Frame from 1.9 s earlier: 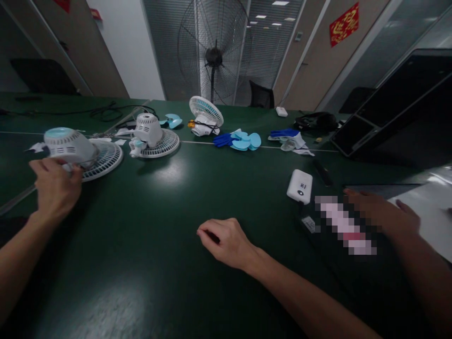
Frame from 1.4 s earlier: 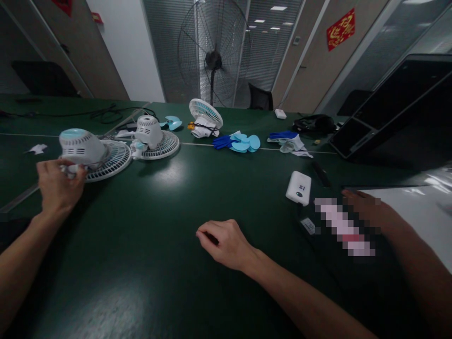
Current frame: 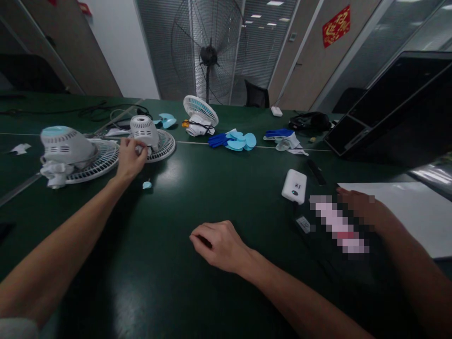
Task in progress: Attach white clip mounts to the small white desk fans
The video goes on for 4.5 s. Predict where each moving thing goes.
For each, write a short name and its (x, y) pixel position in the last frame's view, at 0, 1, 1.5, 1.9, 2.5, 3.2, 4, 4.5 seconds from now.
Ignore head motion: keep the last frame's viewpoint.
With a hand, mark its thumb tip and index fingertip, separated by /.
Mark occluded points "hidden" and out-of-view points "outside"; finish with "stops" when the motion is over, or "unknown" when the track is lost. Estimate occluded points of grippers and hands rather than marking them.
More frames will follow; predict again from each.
white desk fan with white motor housing: (149, 138) (229, 194) stops
white clip mount: (139, 149) (213, 219) (195, 218) (183, 222) (194, 227) (202, 221) (203, 221) (196, 214)
left hand: (149, 147)/(145, 146) (204, 220)/(218, 208) (195, 216)/(194, 218) (193, 219)/(190, 210) (199, 233)/(204, 212) (203, 235)/(206, 207) (202, 234)/(202, 214) (196, 223)/(199, 208)
right hand: (193, 239)/(191, 240) (223, 219)/(217, 228) (190, 245)/(191, 238) (189, 275)/(188, 268) (213, 228)/(205, 222) (221, 226)/(212, 221) (221, 225)/(216, 220) (216, 225)/(208, 221)

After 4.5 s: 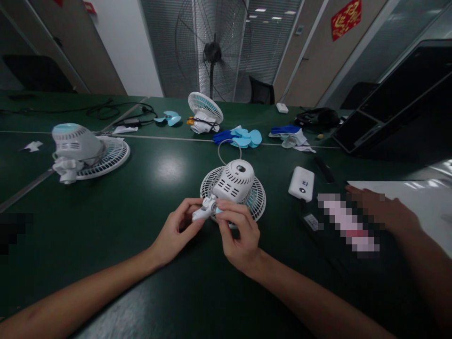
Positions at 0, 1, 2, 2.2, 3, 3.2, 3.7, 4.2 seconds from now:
white clip mount: (203, 210) (204, 208) (214, 217) (215, 221) stops
left hand: (203, 218)/(206, 204) (203, 218)/(207, 202) (216, 235)/(213, 210) (218, 238)/(214, 215) stops
right hand: (223, 220)/(217, 216) (218, 216)/(207, 217) (237, 223)/(229, 216) (231, 224)/(230, 218) (230, 223)/(232, 230) (231, 225)/(228, 219) stops

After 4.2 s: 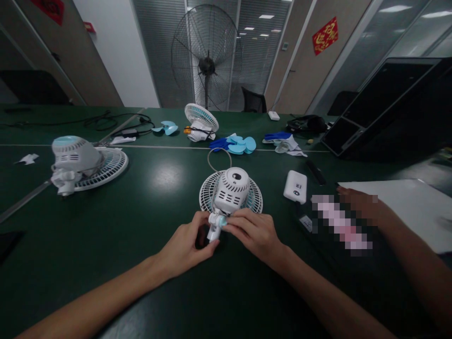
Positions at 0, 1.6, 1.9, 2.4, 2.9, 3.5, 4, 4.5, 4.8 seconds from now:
left hand: (216, 243)/(213, 220) (217, 242)/(215, 225) (217, 243)/(214, 227) (218, 243)/(216, 227) (217, 244)/(216, 227) (218, 244)/(215, 228) (217, 245)/(213, 232) stops
right hand: (228, 227)/(225, 223) (356, 187)/(348, 189) (232, 237)/(225, 230) (226, 225)/(225, 223) (226, 228)/(225, 223) (227, 231)/(224, 224) (228, 230)/(225, 226) (229, 231)/(224, 225) (226, 227)/(227, 229)

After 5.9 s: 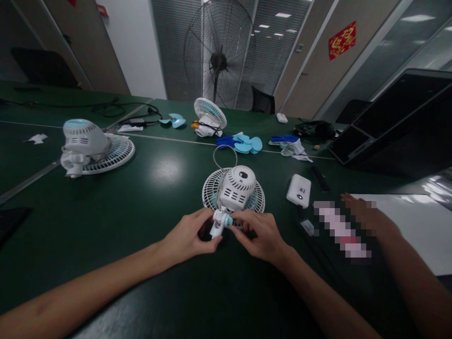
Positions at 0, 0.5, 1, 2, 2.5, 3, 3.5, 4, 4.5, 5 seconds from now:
left hand: (219, 240)/(216, 226) (219, 240)/(216, 227) (218, 239)/(215, 228) (219, 239)/(218, 222) (219, 239)/(220, 214) (220, 240)/(221, 218) stops

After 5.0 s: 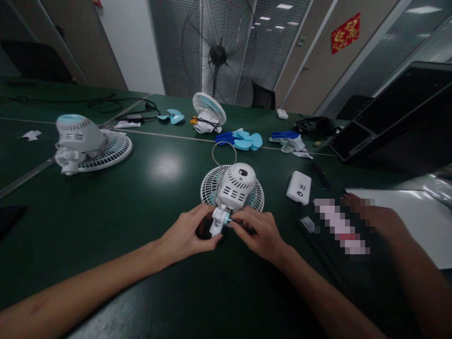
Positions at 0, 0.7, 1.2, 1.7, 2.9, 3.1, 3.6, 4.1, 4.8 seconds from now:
right hand: (233, 225)/(231, 221) (239, 223)/(229, 221) (238, 223)/(229, 221) (235, 224)/(230, 222) (232, 224)/(229, 224) (230, 223)/(230, 224) (229, 224)/(231, 220) (241, 229)/(228, 225) (241, 230)/(227, 227)

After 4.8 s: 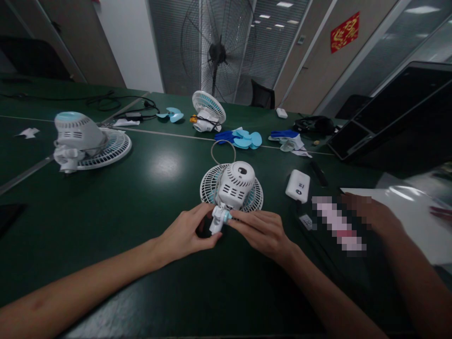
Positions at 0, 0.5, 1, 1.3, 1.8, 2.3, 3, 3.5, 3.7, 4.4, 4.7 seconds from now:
right hand: (240, 227)/(227, 224) (237, 226)/(228, 223) (235, 225)/(228, 222) (234, 224)/(228, 222) (234, 224)/(228, 221) (233, 223)/(228, 221) (231, 221)/(228, 219) (229, 220)/(228, 219) (229, 220)/(228, 218) (230, 215)/(229, 218) (231, 214)/(230, 217)

